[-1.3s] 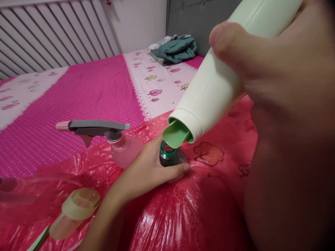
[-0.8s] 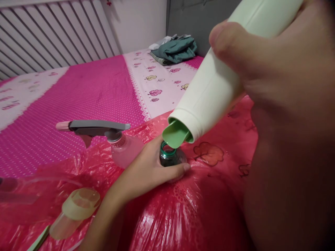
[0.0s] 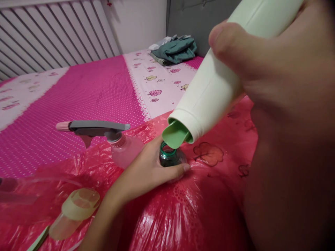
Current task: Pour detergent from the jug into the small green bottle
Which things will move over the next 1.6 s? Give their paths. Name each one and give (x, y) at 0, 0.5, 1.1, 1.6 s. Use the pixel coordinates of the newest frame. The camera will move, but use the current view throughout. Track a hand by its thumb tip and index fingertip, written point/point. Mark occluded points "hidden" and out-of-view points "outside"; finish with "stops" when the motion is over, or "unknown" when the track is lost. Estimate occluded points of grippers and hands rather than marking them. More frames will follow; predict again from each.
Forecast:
right hand: (211, 33)/(248, 7) (213, 31)/(250, 4) (212, 35)/(240, 25) (213, 32)/(248, 7)

